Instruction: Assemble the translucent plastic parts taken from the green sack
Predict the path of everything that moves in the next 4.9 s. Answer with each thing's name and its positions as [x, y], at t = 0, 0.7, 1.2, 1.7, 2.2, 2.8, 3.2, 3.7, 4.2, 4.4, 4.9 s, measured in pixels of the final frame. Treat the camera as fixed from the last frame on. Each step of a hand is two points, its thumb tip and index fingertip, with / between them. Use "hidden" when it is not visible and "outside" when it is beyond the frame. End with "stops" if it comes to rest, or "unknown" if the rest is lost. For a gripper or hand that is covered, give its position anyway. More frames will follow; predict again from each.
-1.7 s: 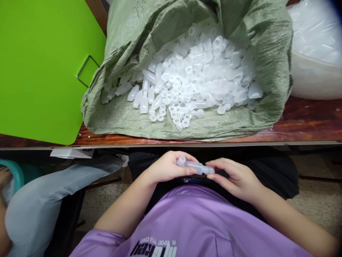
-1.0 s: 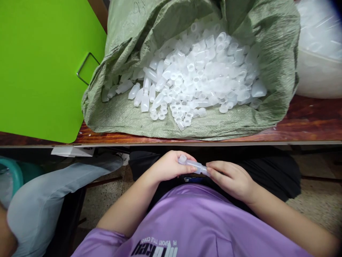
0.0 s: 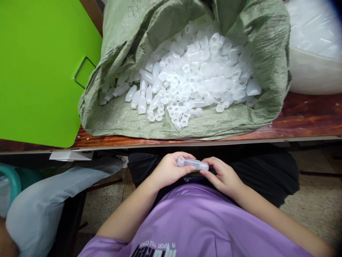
translucent plastic bottle: [192, 164] [196, 172] hidden hidden hidden hidden hidden hidden hidden hidden hidden
translucent plastic cap: [204, 166] [207, 179] hidden hidden hidden hidden hidden hidden hidden hidden hidden
translucent plastic bottle: [181, 162] [184, 165] [185, 162] [185, 160] [192, 169] [191, 167] [190, 174] [194, 179] [193, 185] [192, 185] hidden
translucent plastic cap: [220, 108] [220, 108] [220, 108] [219, 109] [205, 168] [199, 167] [197, 175] [198, 179] [200, 185] [200, 184] hidden
left hand: [196, 168]/[194, 160] [201, 178]/[199, 171] [193, 153]/[191, 154] [191, 166]/[192, 157] [196, 179]/[199, 175] [188, 175]/[194, 175] [190, 186]/[191, 185] [190, 189]/[189, 187] [190, 195]/[191, 195] [190, 195]/[192, 195] [190, 175]/[185, 151]
right hand: [202, 171]/[200, 166] [201, 182]/[210, 186] [211, 158]/[205, 154] [217, 116]/[221, 106] [210, 170]/[198, 163] [200, 167]/[199, 168] [197, 182]/[193, 173] [198, 176]/[197, 181] [194, 188]/[204, 192] [194, 186]/[203, 191] [206, 162]/[200, 159]

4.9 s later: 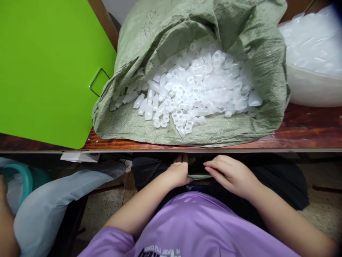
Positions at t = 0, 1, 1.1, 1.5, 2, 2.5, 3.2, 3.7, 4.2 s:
translucent plastic bottle: hidden hidden hidden [143, 122] [184, 165] [198, 180] [197, 175] [197, 179] [197, 189]
translucent plastic bottle: hidden hidden hidden [138, 120] [170, 180] [188, 182] [190, 186] [189, 186] [187, 189]
translucent plastic bottle: hidden hidden hidden [136, 124] [169, 169] [187, 174] [186, 177] [185, 178] [184, 182]
translucent plastic cap: hidden [204, 122] [205, 122] [210, 121] [197, 161] [209, 177] [205, 175] [203, 180] [205, 191]
left hand: [193, 182]/[189, 158] [149, 113]/[144, 99] [150, 112]/[145, 99] [142, 128]/[142, 116] [180, 198]/[181, 174] [190, 197]/[194, 180] [191, 202]/[196, 183] [190, 201]/[193, 184] [183, 213]/[193, 190]
right hand: [210, 170]/[204, 166] [205, 126]/[200, 120] [205, 126]/[201, 120] [208, 126]/[206, 116] [200, 167]/[191, 159] [206, 168]/[213, 186] [208, 179]/[202, 177] [206, 183]/[201, 179] [204, 199]/[208, 193]

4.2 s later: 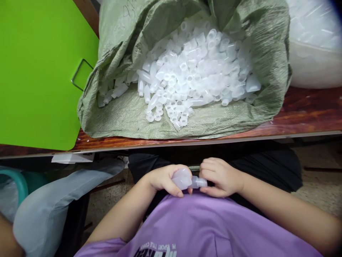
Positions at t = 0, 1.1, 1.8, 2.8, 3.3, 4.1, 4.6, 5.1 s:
translucent plastic bottle: [184, 183] [186, 154] [190, 163] [192, 170] [195, 170] [194, 165] hidden hidden
translucent plastic bottle: [181, 176] [181, 151] [184, 161] [183, 166] [184, 166] [187, 171] [188, 154] [181, 156]
translucent plastic cap: hidden hidden [183, 122] [200, 169] [202, 170] [202, 164] hidden hidden
left hand: [180, 208]/[190, 184] [186, 160]/[188, 148] [197, 174]/[189, 160] [193, 180]/[196, 166] [195, 180]/[198, 168] [189, 172]/[196, 161] [189, 156]/[192, 145] [193, 159]/[189, 161]
right hand: [201, 191]/[205, 185] [207, 160]/[205, 162] [185, 128]/[187, 121] [213, 173]/[199, 173] [200, 168]/[208, 175] [200, 166]/[200, 167] [200, 158]/[199, 161] [183, 127]/[182, 119]

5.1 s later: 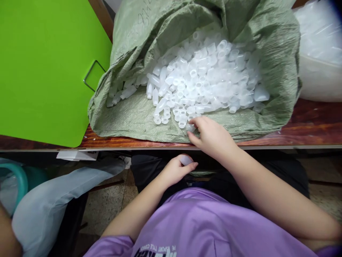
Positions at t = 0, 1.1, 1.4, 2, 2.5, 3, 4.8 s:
translucent plastic bottle: [185, 160] [193, 167] [193, 172] [195, 164] [194, 166] [194, 161] hidden
translucent plastic cap: [190, 128] [200, 168] [201, 174] [203, 165] [202, 169] hidden hidden
left hand: [198, 164]/[194, 165] [195, 160]/[194, 168] [198, 165]/[194, 174] [194, 155]/[195, 164] [195, 158]/[194, 169] [191, 156]/[196, 162] unknown
right hand: [190, 131]/[190, 123] [206, 174]/[199, 170] [207, 185]/[199, 179] [205, 164]/[201, 166] [200, 173]/[201, 171] [199, 163]/[197, 166] [197, 125]/[196, 120]

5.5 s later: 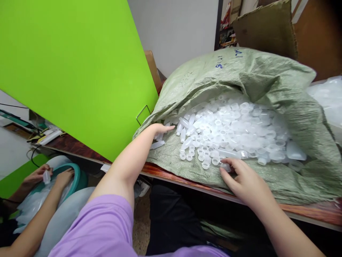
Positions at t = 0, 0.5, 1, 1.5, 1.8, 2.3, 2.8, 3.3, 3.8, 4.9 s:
translucent plastic bottle: hidden hidden hidden [196, 164] [207, 191] [220, 222] [218, 216] [220, 219] [219, 221] hidden
translucent plastic cap: [226, 167] [226, 167] [229, 164] [224, 178] [218, 205] [234, 231] [230, 222] [232, 226] [229, 227] hidden
translucent plastic bottle: hidden hidden hidden [182, 156] [191, 180] [201, 206] [200, 203] [202, 205] [202, 205] [201, 199]
right hand: [223, 169]/[222, 163] [224, 169]/[222, 164] [225, 168]/[224, 161] [223, 185]/[224, 173] [230, 219]/[216, 210] [240, 244]/[230, 229] [231, 229]/[229, 218] [235, 222]/[229, 226] [231, 227]/[227, 228] [243, 224]/[236, 219]

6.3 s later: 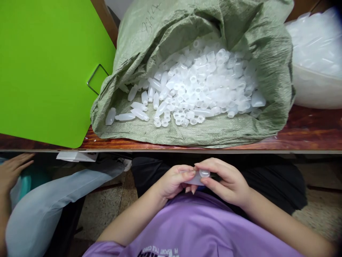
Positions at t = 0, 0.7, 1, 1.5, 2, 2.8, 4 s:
translucent plastic bottle: [193, 179] [187, 178] [187, 171] [191, 176] [189, 172] hidden hidden
translucent plastic cap: [204, 173] [201, 183] [201, 171] [204, 178] [201, 172] hidden hidden
left hand: [194, 172]/[198, 181] [191, 170]/[189, 182] [192, 164]/[190, 176] [194, 167]/[192, 177] [193, 165]/[191, 174] [190, 158]/[191, 159] [113, 113]/[110, 109]
right hand: [203, 180]/[197, 167] [206, 190]/[197, 186] [204, 175]/[199, 166] [207, 173]/[200, 169] [198, 177]/[199, 174] [200, 162]/[197, 160] [208, 129]/[209, 117]

